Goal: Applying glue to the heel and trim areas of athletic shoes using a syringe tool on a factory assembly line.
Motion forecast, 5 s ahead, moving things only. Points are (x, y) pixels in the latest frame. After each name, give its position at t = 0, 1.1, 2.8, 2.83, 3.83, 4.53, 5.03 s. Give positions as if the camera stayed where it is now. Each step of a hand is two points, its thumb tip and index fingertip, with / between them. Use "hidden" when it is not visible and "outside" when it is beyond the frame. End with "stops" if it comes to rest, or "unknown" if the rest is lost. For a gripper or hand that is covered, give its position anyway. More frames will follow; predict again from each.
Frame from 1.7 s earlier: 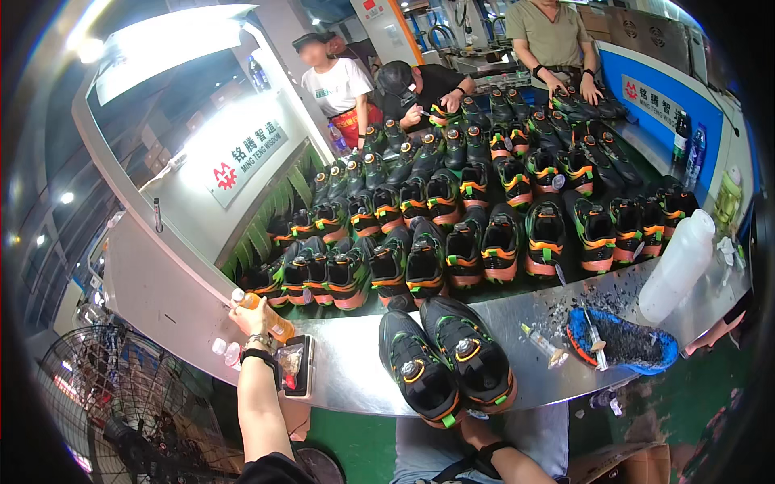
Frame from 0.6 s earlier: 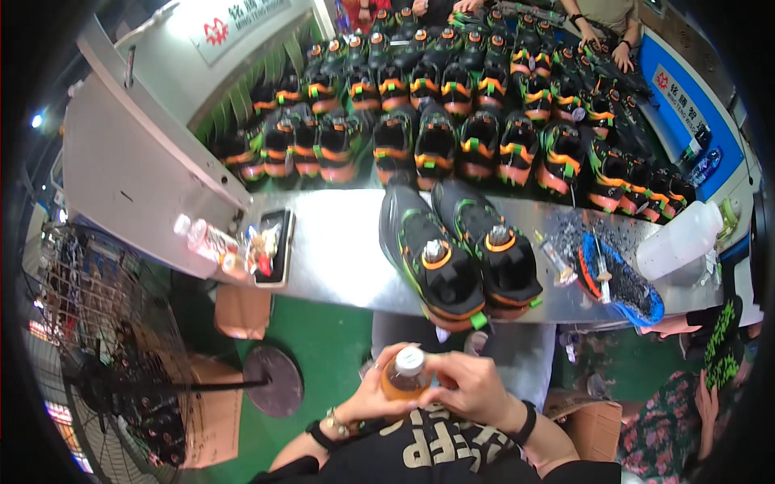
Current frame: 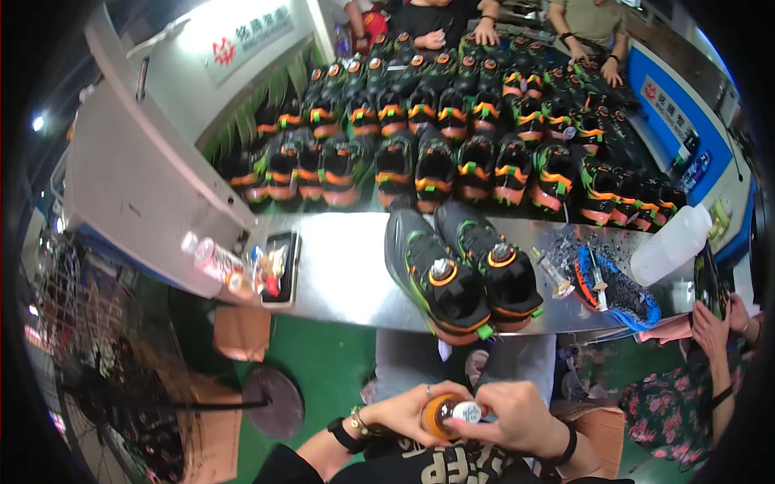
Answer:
orange drink bottle: (446, 415) (419, 412) (352, 387) (325, 403) hidden hidden (414, 403)
left hand: (444, 446)/(471, 400) (440, 433)/(495, 407) (396, 438)/(367, 328) (394, 456)/(337, 350) unknown
right hand: (454, 425)/(483, 411) (510, 440)/(490, 431) (536, 395)/(534, 390) (533, 389)/(533, 385) (565, 384)/(577, 369) (536, 403)/(546, 384) (479, 420)/(483, 391)

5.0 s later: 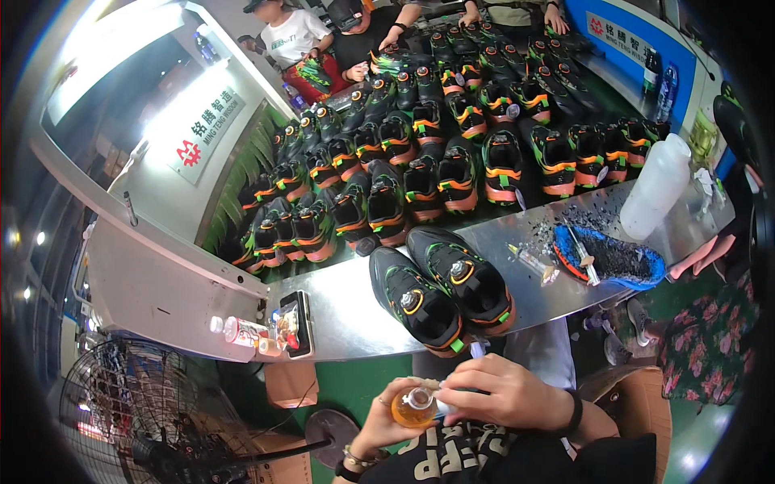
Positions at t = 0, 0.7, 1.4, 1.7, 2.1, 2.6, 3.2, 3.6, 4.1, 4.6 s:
orange drink bottle: (414, 408) (436, 425) (445, 420) (446, 414) (448, 407) (450, 410) (458, 401) (460, 412) hidden hidden
white bottle cap: (443, 403) (457, 420) (444, 415) (454, 411) (461, 398) (466, 408) hidden hidden hidden hidden
left hand: (432, 426)/(418, 381) (434, 449)/(459, 415) (437, 446)/(476, 417) (447, 439)/(475, 412) (444, 436)/(479, 398) (448, 440)/(483, 402) (441, 441)/(484, 406) (449, 448)/(488, 414) (455, 431)/(473, 387) (471, 416)/(474, 381)
right hand: (454, 417)/(443, 393) (475, 438)/(457, 432) (469, 430)/(459, 414) (459, 414)/(469, 403) (484, 418)/(461, 405) (488, 419)/(471, 414) (491, 417)/(478, 408) (474, 428)/(485, 410) (472, 420)/(460, 420) (439, 458)/(418, 458)

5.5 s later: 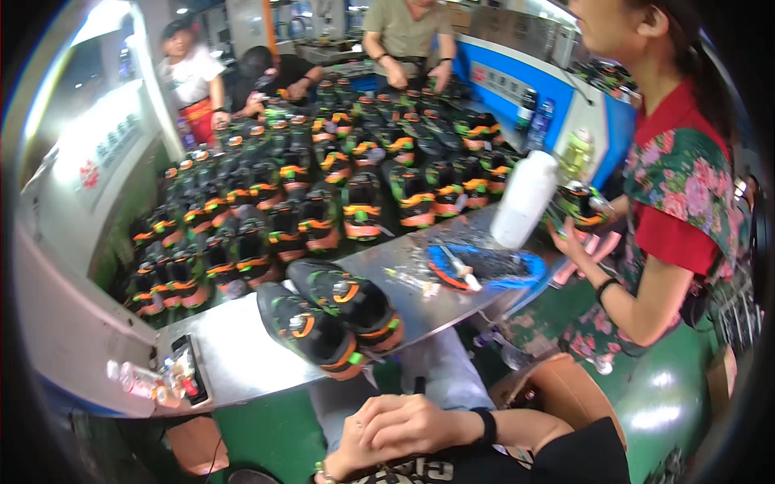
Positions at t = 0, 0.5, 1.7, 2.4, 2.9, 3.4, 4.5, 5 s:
orange drink bottle: hidden (330, 429) (150, 337) (153, 347) (155, 333) stops
black, green and orange sneaker: (309, 330) (309, 330) (309, 330) (309, 330) (309, 330) (324, 327) (326, 329) (341, 322)
black, green and orange sneaker: (349, 302) (349, 302) (349, 302) (349, 302) (349, 302) (349, 302) (349, 302) (375, 285)
glue syringe with yellow needle: (414, 281) (414, 281) (414, 281) (414, 281) (414, 281) (414, 281) (502, 274) (518, 270)
left hand: (409, 441)/(399, 418) (388, 418)/(370, 413) (145, 319)/(113, 295) (135, 321)/(112, 296) (325, 393)/(330, 359) (355, 377)/(367, 347) (342, 351)/(355, 332) (361, 347)/(384, 307)
right hand: (384, 444)/(384, 444) (384, 426)/(382, 434) (411, 403)/(411, 395) (411, 398)/(409, 390) (451, 358)/(454, 354) (503, 302)/(489, 270) (511, 288)/(507, 281) (542, 270)/(529, 273)

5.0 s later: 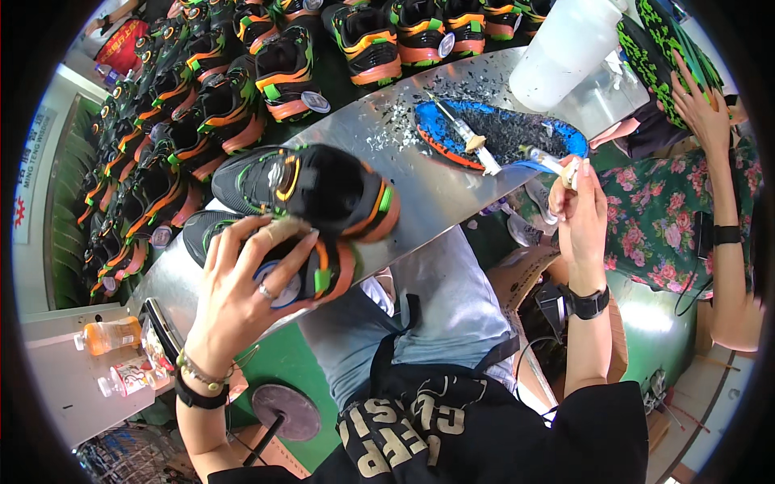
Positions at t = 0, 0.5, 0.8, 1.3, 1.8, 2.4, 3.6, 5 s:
black, green and orange sneaker: (272, 257) (300, 278) (303, 278) (344, 289) (340, 288) (358, 276) (321, 251) (279, 288)
black, green and orange sneaker: (309, 191) (363, 165) stops
glue syringe with yellow needle: (553, 166) (553, 176) (542, 182) (466, 274) (466, 268) (467, 270) (428, 246) (346, 301)
left hand: (300, 302)/(317, 241) (337, 312)/(361, 288) (356, 307)/(383, 287) (398, 322)/(415, 299) (403, 297)/(420, 303) (402, 285)/(409, 292) (337, 280)/(290, 212) (249, 256)/(230, 240)
right hand: (583, 165)/(561, 163) (583, 183)/(565, 173) (584, 184)/(557, 184) (607, 307)/(512, 310) (597, 299)/(515, 303) (479, 314)/(517, 303) (460, 278)/(463, 275) (440, 386)/(382, 350)

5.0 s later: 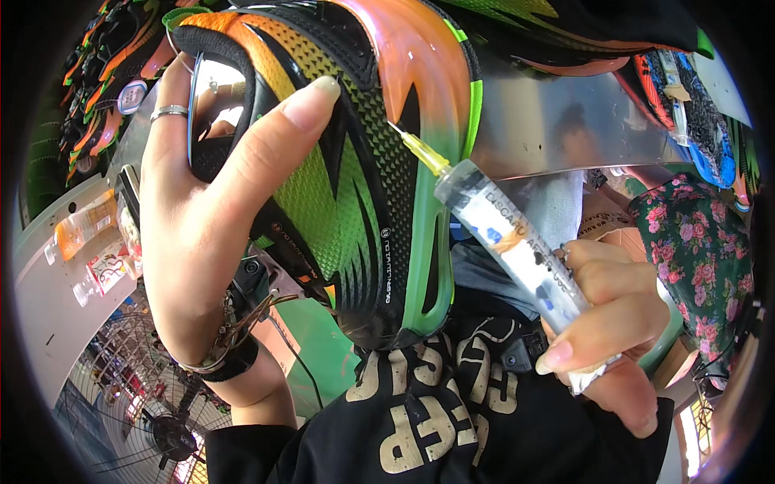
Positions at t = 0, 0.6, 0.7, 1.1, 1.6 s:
black, green and orange sneaker: (351, 163) (324, 165) (326, 163) (320, 166) (334, 190)
glue syringe with yellow needle: (515, 248) (539, 134) (545, 121) (572, 98) (477, 287)
left hand: (314, 94)/(268, 61) (238, 92)/(221, 72) (239, 85)/(241, 60) (246, 93)/(247, 60) (272, 120)/(208, 77)
right hand: (624, 456)/(551, 359) (689, 133)/(622, 172) (707, 93)/(661, 164) unknown

